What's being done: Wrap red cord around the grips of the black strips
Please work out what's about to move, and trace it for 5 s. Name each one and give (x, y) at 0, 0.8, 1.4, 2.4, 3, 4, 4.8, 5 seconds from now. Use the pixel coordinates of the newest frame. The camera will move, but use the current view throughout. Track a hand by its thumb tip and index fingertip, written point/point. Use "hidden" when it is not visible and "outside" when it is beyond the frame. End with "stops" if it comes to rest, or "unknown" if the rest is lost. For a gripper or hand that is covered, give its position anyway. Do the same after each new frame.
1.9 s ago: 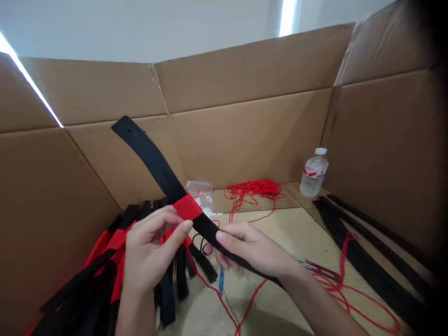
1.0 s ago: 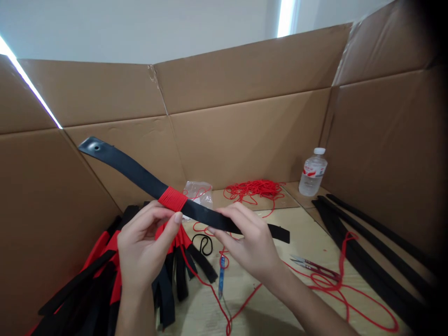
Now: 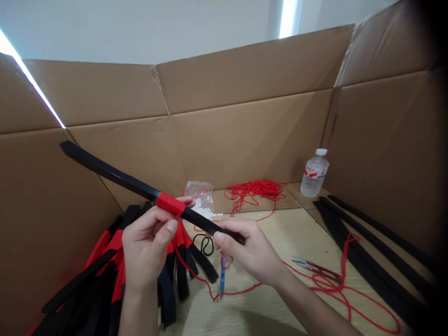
black strip with red grip: (170, 204) (177, 209) (177, 201) (176, 204) (172, 203) (181, 206) stops
long red cord: (207, 284) (205, 284) (209, 283) (205, 281) (200, 269) (192, 260) (202, 261) (202, 263)
left hand: (175, 216)/(177, 228) (179, 221)/(180, 233) (181, 214)/(179, 220) (177, 217)/(176, 230) (179, 212)/(184, 223) (187, 219)/(191, 231) (184, 215)/(187, 223) (186, 217)/(192, 223)
right hand: (211, 234)/(208, 246) (210, 231)/(212, 265) (213, 224)/(214, 230) (202, 258)/(207, 235) (216, 227)/(208, 233) (219, 219)/(219, 246) (218, 224)/(207, 215) (216, 223)/(215, 232)

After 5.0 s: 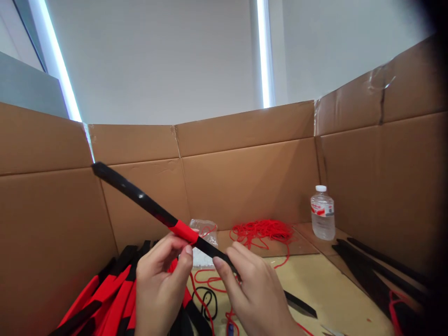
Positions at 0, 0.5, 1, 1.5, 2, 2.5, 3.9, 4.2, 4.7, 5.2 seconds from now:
black strip with red grip: (185, 231) (190, 232) (190, 233) (191, 227) (190, 230) (189, 235) (188, 232) (189, 234) (196, 234) (195, 231)
long red cord: (203, 304) (206, 305) (206, 305) (212, 302) (214, 305) (209, 309) (212, 306) (211, 306) (205, 288) (217, 300)
left hand: (190, 245)/(194, 254) (194, 247)/(192, 269) (196, 247)/(196, 263) (195, 244)/(197, 256) (197, 248)/(197, 263) (195, 251)/(192, 271) (193, 248)/(187, 267) (193, 251)/(186, 273) (201, 249)/(195, 266) (200, 246)/(199, 262)
right hand: (219, 256)/(219, 269) (218, 251)/(238, 284) (211, 279)/(215, 283) (217, 255)/(215, 270) (218, 247)/(221, 285) (215, 254)/(208, 291) (209, 258)/(222, 290) (213, 260)/(222, 300) (201, 288)/(205, 268) (212, 265)/(200, 250)

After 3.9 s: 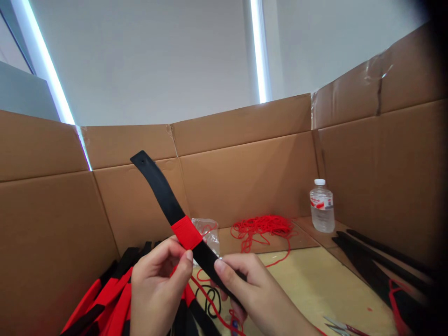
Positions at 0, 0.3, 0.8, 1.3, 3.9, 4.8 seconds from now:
black strip with red grip: (187, 232) (187, 234) (195, 235) (193, 231) (190, 230) (179, 227)
long red cord: (214, 307) (212, 307) (206, 290) (218, 301) (214, 289) (219, 301)
left hand: (192, 249)/(187, 268) (192, 252)/(186, 274) (200, 249)/(194, 267) (200, 246)/(198, 263) (198, 243)/(197, 259) (187, 236)/(192, 250)
right hand: (209, 258)/(223, 289) (213, 260)/(224, 299) (202, 289)/(205, 268) (212, 265)/(199, 250) unknown

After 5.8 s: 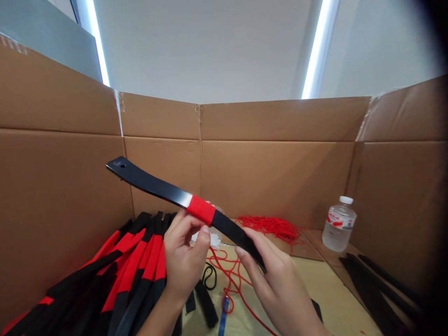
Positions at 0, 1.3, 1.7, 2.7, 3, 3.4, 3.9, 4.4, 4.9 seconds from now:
black strip with red grip: (202, 210) (205, 212) (207, 211) (208, 208) (209, 207) (209, 209) (209, 214) (213, 218) (226, 226)
long red cord: (233, 284) (235, 293) (237, 294) (241, 299) (238, 296) (239, 294) (232, 302) (238, 308) (243, 321)
left hand: (205, 223)/(211, 234) (206, 223)/(212, 235) (205, 224)/(211, 237) (206, 226)/(213, 236) (207, 225)/(216, 236) (209, 225)/(216, 235) (210, 230)/(212, 247) (215, 234)/(219, 249) (223, 245)/(231, 262)
right hand: (242, 247)/(235, 232) (231, 250)/(227, 270) (237, 245)/(243, 274) (235, 251)/(226, 233) (236, 250)/(224, 234) (234, 247)/(232, 269) (238, 246)/(225, 263) (237, 239)/(232, 253) (234, 261)/(226, 225)

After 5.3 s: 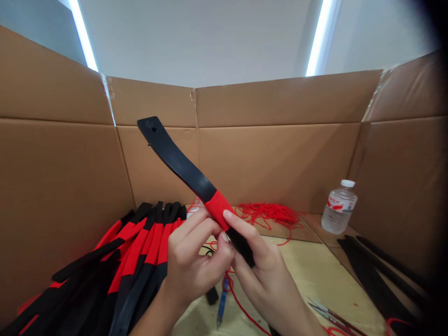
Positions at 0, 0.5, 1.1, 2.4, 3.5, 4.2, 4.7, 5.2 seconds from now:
black strip with red grip: (221, 209) (217, 205) (213, 202) (217, 203) (214, 200) (221, 204) (227, 201) (223, 206)
long red cord: (235, 299) (238, 293) (239, 291) (245, 286) (242, 274) (255, 293) (265, 298) (232, 254)
left hand: (219, 230)/(226, 245) (217, 222)/(222, 237) (215, 219)/(219, 232) (215, 219)/(215, 231) (223, 214)/(227, 224) (227, 227)/(232, 236) (228, 226)/(235, 232) (228, 224)/(233, 230)
right hand: (229, 245)/(217, 213) (234, 237)/(244, 230) (230, 236)/(236, 238) (231, 228)/(230, 250) (232, 227)/(226, 233) (241, 224)/(236, 248) (249, 225)/(241, 250) (239, 226)/(238, 259)

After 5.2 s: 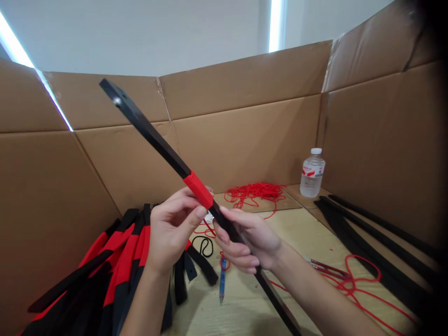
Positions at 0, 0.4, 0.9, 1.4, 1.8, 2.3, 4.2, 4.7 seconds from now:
long red cord: (214, 233) (241, 269) (246, 272) (245, 275) (244, 276) (245, 270) (242, 265) (242, 270)
left hand: (207, 207)/(211, 211) (203, 201)/(203, 211) (206, 200)/(203, 215) (206, 205)/(204, 222) (207, 208)/(204, 228) (212, 210)/(209, 225) (207, 213)/(204, 223) (211, 213)/(208, 228)
right hand: (217, 206)/(221, 237) (208, 205)/(212, 221) (216, 203)/(221, 220) (218, 201)/(232, 224) (218, 202)/(237, 228) (218, 200)/(228, 231) (225, 200)/(229, 226) (225, 193)/(223, 224)

